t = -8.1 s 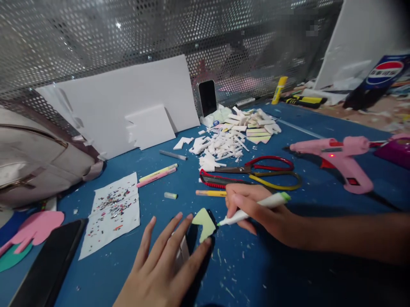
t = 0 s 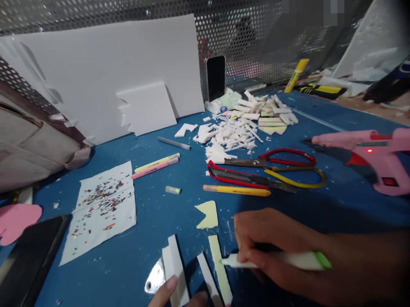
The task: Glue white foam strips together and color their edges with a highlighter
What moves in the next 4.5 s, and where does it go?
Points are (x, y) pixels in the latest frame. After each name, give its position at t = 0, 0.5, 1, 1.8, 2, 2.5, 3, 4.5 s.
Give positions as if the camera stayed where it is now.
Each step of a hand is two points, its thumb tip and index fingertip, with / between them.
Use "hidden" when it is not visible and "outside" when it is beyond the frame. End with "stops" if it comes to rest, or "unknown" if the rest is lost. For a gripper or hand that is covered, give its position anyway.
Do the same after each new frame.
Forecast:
white highlighter with green end: (277, 261) (279, 260) (285, 271) (298, 299) (298, 303) (287, 268) (294, 260) hidden
notched light green foam piece: (208, 215) (208, 215) (208, 215) (211, 235) (210, 239) (211, 240) (211, 238) (212, 207)
light green foam strip: (220, 269) (220, 269) (220, 269) (225, 293) (225, 295) (227, 296) (229, 298) (234, 301)
thin white foam strip: (209, 280) (209, 280) (209, 280) (209, 280) (209, 280) (209, 280) (209, 280) (217, 301)
right hand: (252, 268)/(276, 283) (252, 259)/(273, 282) (251, 258)/(268, 277) (262, 301)/outside (264, 298)/outside (251, 252)/(269, 271) (270, 238)/(268, 262) unknown

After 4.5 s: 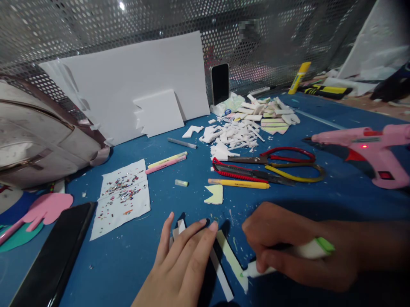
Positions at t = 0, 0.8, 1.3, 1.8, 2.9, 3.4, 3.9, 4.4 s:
white highlighter with green end: hidden (294, 263) (285, 261) (279, 252) (275, 245) (272, 246) (276, 252) (277, 252)
light green foam strip: (232, 260) (230, 279) stops
thin white foam strip: (220, 271) (198, 278) (196, 273) stops
left hand: (217, 284)/(216, 226) (201, 266)/(211, 230) (207, 272)/(207, 224) (211, 277)/(206, 224) (212, 283)/(205, 225) (215, 282)/(207, 226) stops

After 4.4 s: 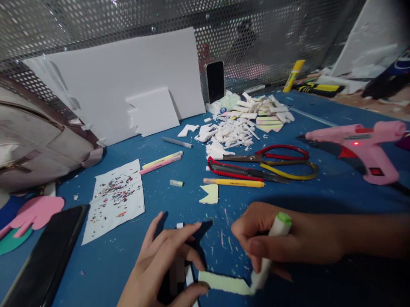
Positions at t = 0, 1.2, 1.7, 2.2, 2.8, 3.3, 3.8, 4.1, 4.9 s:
white highlighter with green end: (270, 252) (260, 248) (270, 251) (266, 246) (269, 248) (269, 249) (257, 253) (262, 254) (266, 258)
light green foam strip: (224, 283) (224, 283) (224, 284) (225, 286) (225, 285) (224, 284) (225, 284) (226, 285) (239, 293)
left hand: (210, 285)/(201, 227) (209, 286)/(200, 227) (208, 283)/(200, 226) (208, 282)/(201, 225) (208, 286)/(200, 227) (209, 283)/(200, 226) (210, 284)/(202, 228) (211, 283)/(203, 229) (219, 287)/(214, 236)
right hand: (245, 262)/(261, 270) (248, 258)/(259, 265) (245, 251)/(260, 264) (245, 244)/(260, 261) (247, 241)/(262, 262) (245, 247)/(261, 264) (246, 273)/(256, 267) (246, 272)/(256, 266) (249, 275)/(260, 269)

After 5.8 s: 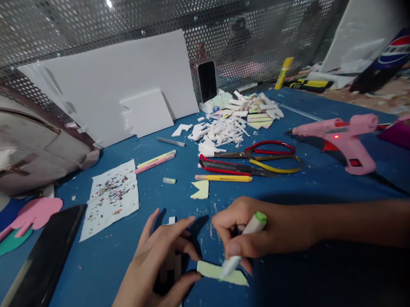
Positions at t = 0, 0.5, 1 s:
white highlighter with green end: (243, 245) (240, 240) (238, 237)
right hand: (225, 264)/(240, 255) (221, 250)/(239, 254) (219, 240)/(241, 252)

